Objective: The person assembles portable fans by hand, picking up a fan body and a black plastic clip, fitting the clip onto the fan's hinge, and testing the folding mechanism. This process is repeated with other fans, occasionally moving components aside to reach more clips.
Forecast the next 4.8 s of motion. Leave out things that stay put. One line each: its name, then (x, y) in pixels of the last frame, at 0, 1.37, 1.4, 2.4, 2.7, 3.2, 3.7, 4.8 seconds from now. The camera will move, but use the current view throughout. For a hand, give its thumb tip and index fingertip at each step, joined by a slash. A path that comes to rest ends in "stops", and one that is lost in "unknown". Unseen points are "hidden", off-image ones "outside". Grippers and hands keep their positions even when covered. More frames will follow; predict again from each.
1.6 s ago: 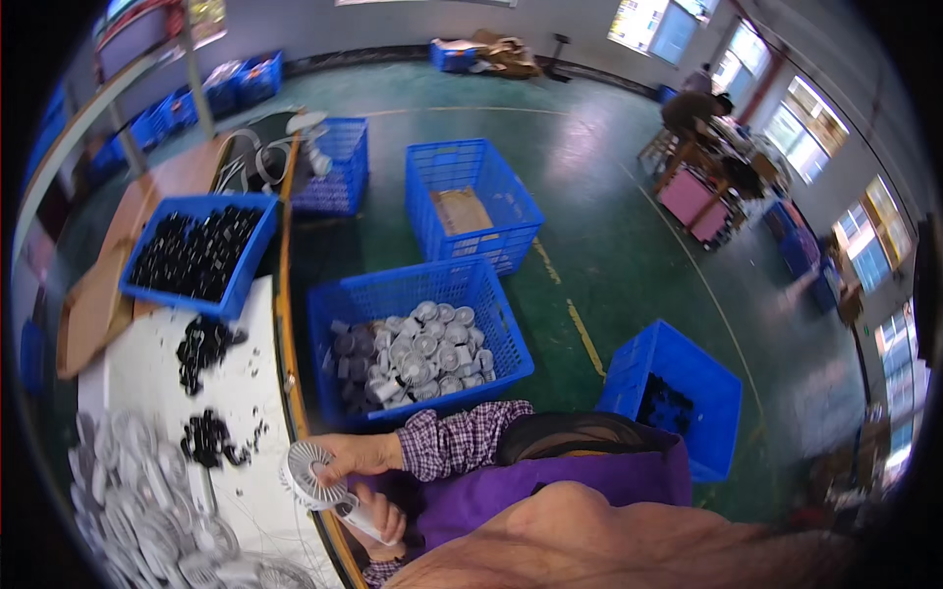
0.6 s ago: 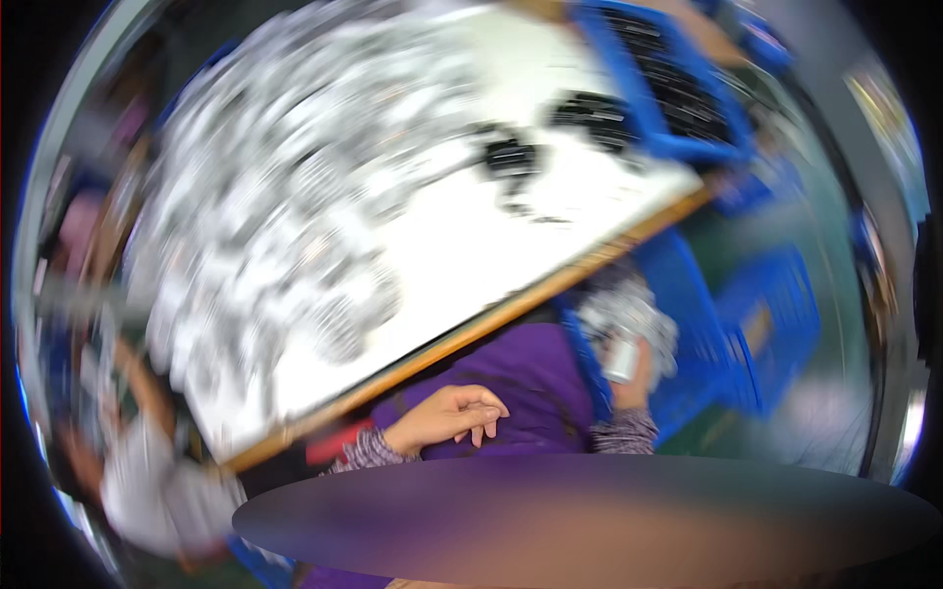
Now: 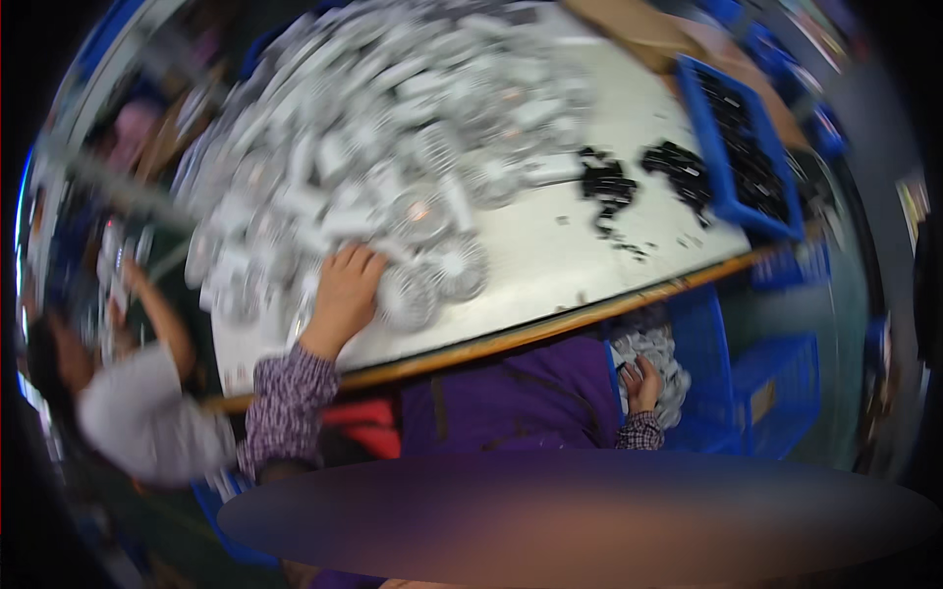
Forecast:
white handheld fan: hidden (496, 279) (484, 270) (555, 240) (542, 250) (624, 318) (600, 324) hidden
white handheld fan: hidden hidden hidden hidden hidden (420, 213) (420, 213) (460, 268)
left hand: (370, 286)/(383, 261) (487, 300)/(491, 289) (473, 293)/(479, 279) (561, 292)/(562, 285) (543, 280)/(548, 279) (588, 311)/(617, 357) (576, 352)/(603, 376) (453, 313)/(455, 287)
right hand: (647, 363)/(644, 358) (604, 214)/(605, 209) (600, 214)/(596, 204) (575, 299)/(553, 321) (563, 314)/(539, 355) (654, 294)/(646, 277) (616, 339)/(586, 315) (687, 323)/(679, 318)

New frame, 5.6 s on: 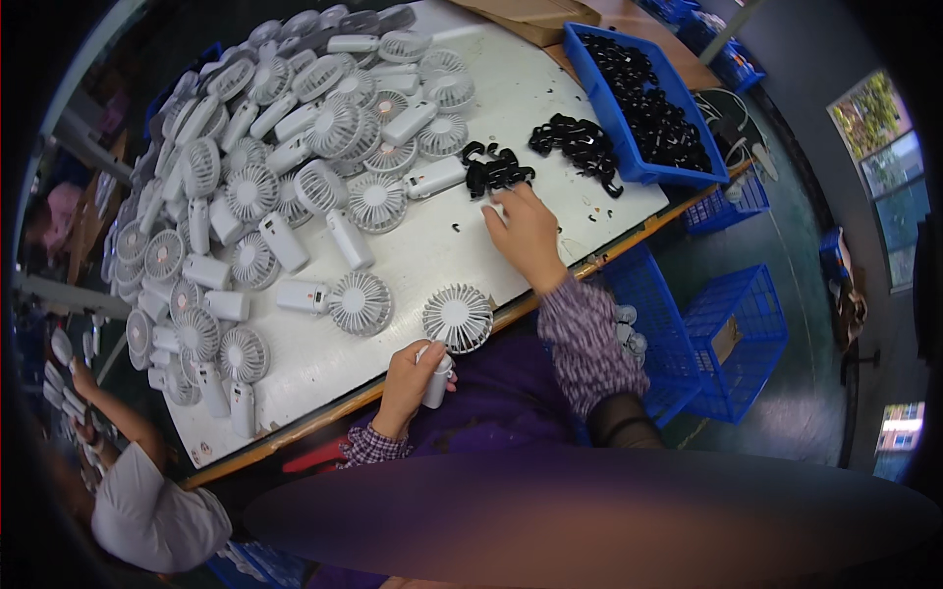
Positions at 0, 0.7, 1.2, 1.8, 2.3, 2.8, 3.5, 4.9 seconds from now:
white handheld fan: (451, 337) (427, 283) (436, 297) (470, 306) (536, 324) (583, 341) hidden hidden
white handheld fan: (396, 194) (396, 194) (396, 194) (396, 194) (396, 194) (396, 194) (424, 189) (488, 354)
black plastic clip: hidden (475, 298) (430, 330) (456, 319) hidden hidden hidden hidden
left hand: (442, 345)/(449, 363) (442, 331)/(436, 318) (447, 331)/(437, 333) (458, 341)/(488, 354) (503, 353)/(521, 374) (343, 381)/(327, 359) (353, 350)/(335, 329) (489, 377)/(495, 371)
right hand: (489, 210)/(497, 207) (482, 305)/(476, 314) (472, 349)/(471, 354) (489, 272)/(480, 251) (554, 335)/(519, 314) (578, 354)/(592, 346) (462, 181)/(440, 165) (484, 319)/(486, 293)

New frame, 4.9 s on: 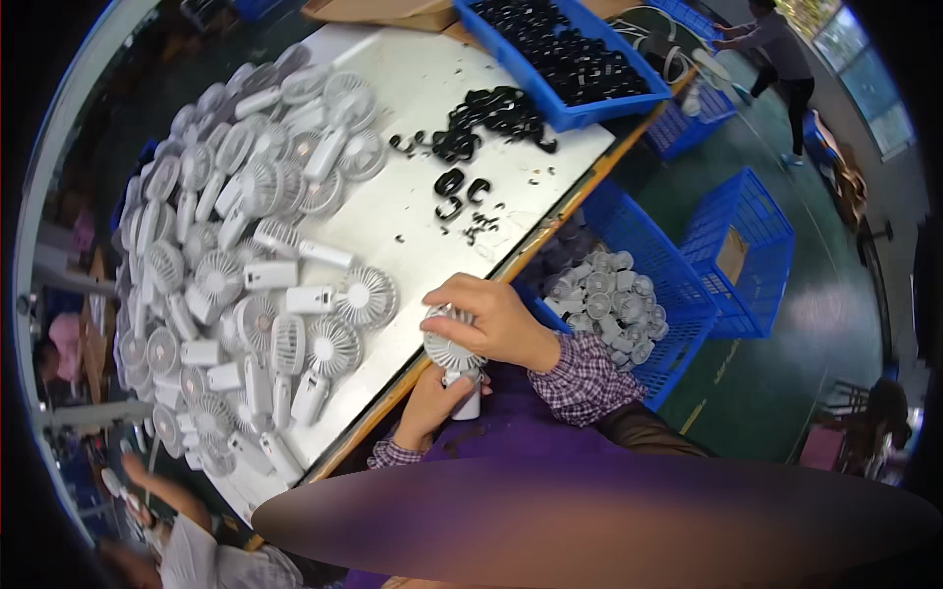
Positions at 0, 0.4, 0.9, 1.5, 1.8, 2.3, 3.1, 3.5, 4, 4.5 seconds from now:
white handheld fan: (457, 356) (438, 359) (375, 327) (381, 310) (403, 311) (439, 309) (445, 328) (497, 352) (488, 378) (492, 360)
black plastic clip: (477, 190) (477, 190) (492, 202) (415, 333) (412, 341) (444, 319) (462, 340) (482, 354) (492, 351) (484, 338)
left hand: (472, 375)/(479, 367) (440, 374)/(445, 385) (386, 355)/(400, 347) (420, 337)/(412, 334) (430, 337)/(418, 338) (435, 323)/(484, 337) (459, 375)/(495, 373) (465, 369)/(462, 350) (481, 365)/(474, 354) (489, 355)/(474, 347)
right hand: (436, 326)/(431, 300) (452, 281)/(456, 285) (490, 193)/(496, 195) (439, 344)/(437, 346) (447, 333)/(448, 333) (450, 262)/(449, 240) (494, 328)/(437, 321) (535, 248)/(508, 227) (468, 333)/(448, 277) (521, 313)/(500, 273)

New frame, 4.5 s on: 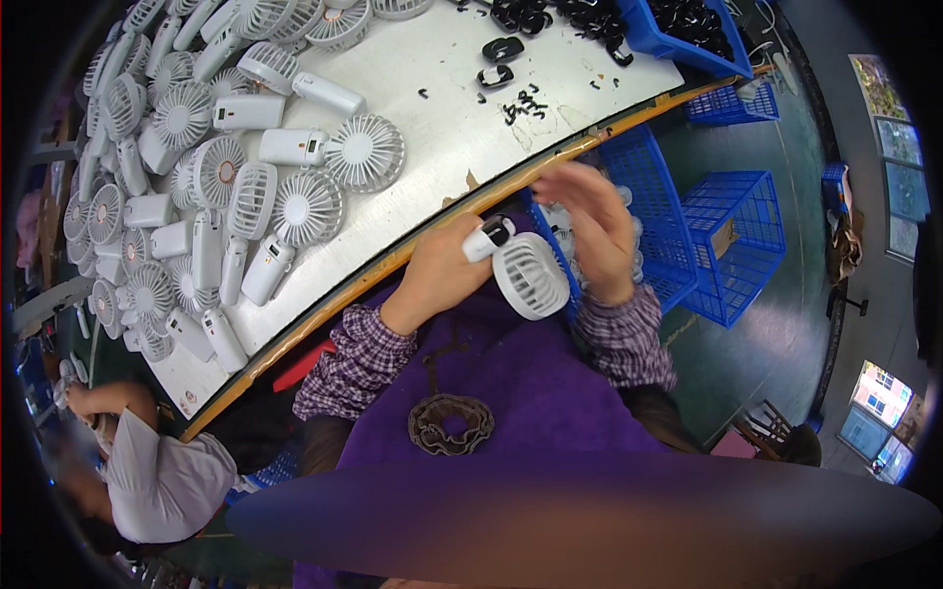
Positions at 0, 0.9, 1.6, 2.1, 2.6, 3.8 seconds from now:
white handheld fan: (516, 262) (584, 245) hidden hidden hidden hidden
white handheld fan: (246, 221) (246, 221) (245, 206) (269, 230) (470, 208) (424, 156)
black plastic clip: (500, 231) (576, 258) hidden hidden hidden hidden
black plastic clip: (495, 77) (495, 77) (495, 77) (495, 77) (495, 77) (445, 197)
left hand: (499, 252)/(484, 237) (567, 294)/(571, 312) (246, 247)/(227, 226) (262, 254)/(295, 237) (471, 270)/(471, 233) (442, 216)/(431, 193)
right hand: (568, 220)/(558, 166) (603, 269)/(552, 211) (583, 206)/(582, 206) (474, 205)/(455, 193) (480, 148)/(475, 128) (460, 215)/(461, 212)

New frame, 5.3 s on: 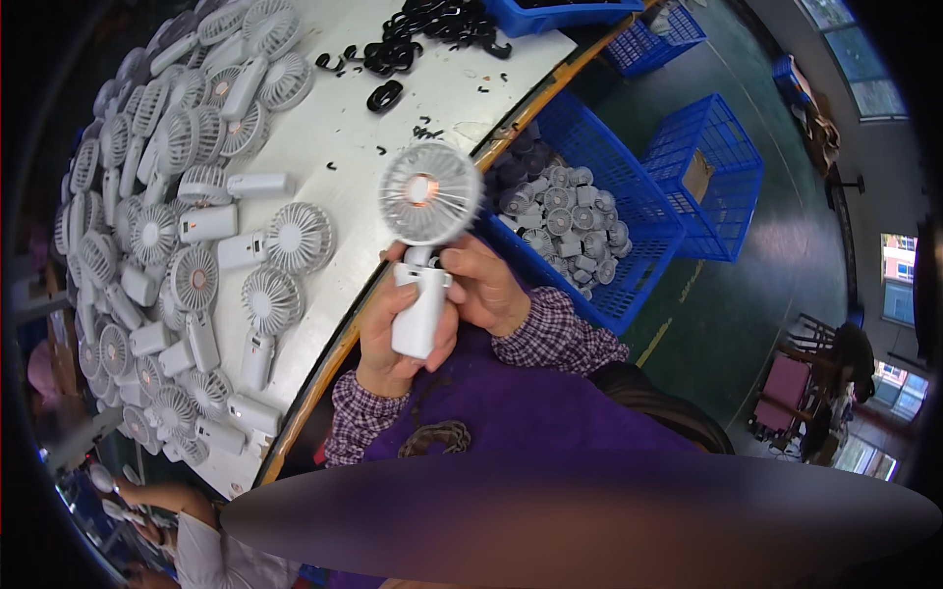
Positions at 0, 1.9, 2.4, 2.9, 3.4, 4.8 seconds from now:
white handheld fan: (268, 318) (346, 276) (343, 274) (321, 224) (373, 226) (439, 233)
black plastic clip: hidden (385, 96) (379, 96) (389, 168) (386, 262) hidden
left hand: (404, 279)/(456, 291) (339, 301)/(360, 294) (342, 308)/(360, 296) (346, 270)/(346, 247) (392, 260)/(382, 262) (443, 282)/(480, 288)
right hand: (454, 252)/(410, 223) (402, 103)/(397, 95) (395, 98)/(389, 90) (413, 166)/(411, 165) (416, 271)/(421, 272) (474, 226)/(430, 234)

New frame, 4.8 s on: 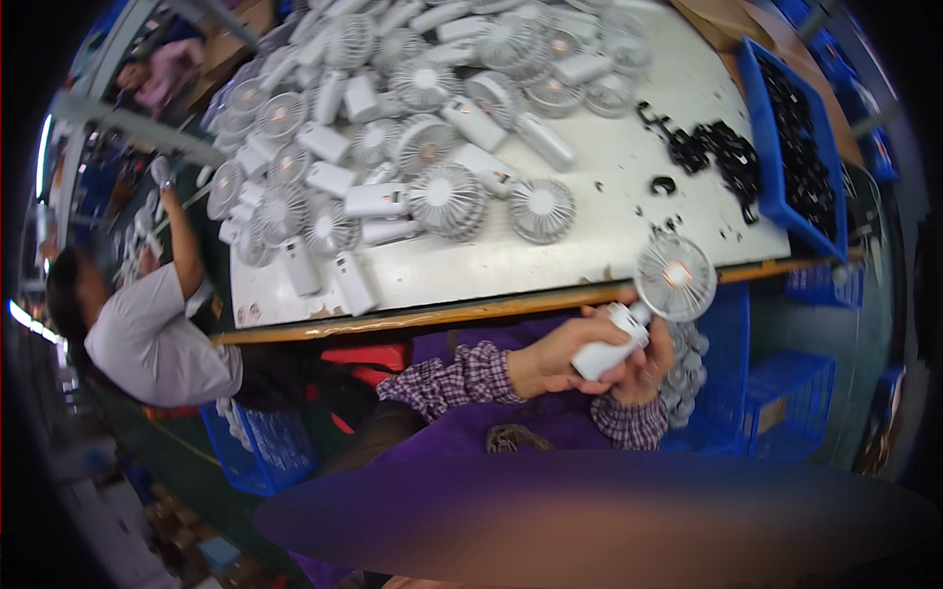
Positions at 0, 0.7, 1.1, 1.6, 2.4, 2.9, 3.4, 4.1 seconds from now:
white handheld fan: (426, 200) (428, 201) (610, 321) (593, 305) (557, 226) (573, 248) (580, 259) (600, 278)
black plastic clip: (663, 186) (663, 186) (663, 186) (663, 186) (673, 206) (563, 282) (567, 282) (591, 291)
left hand: (623, 335)/(637, 360) (399, 225)/(394, 186) (590, 348)/(582, 312) (583, 333)/(574, 321) (553, 266)/(554, 253) (573, 294)/(558, 279) (559, 259)/(569, 282) (571, 319)/(600, 332)
right hand: (662, 316)/(627, 294) (672, 334)/(670, 337) (663, 316)/(667, 276) (623, 281)/(612, 262) (687, 221)/(676, 215) (591, 292)/(579, 296) (608, 296)/(602, 276) (609, 299)/(586, 266)

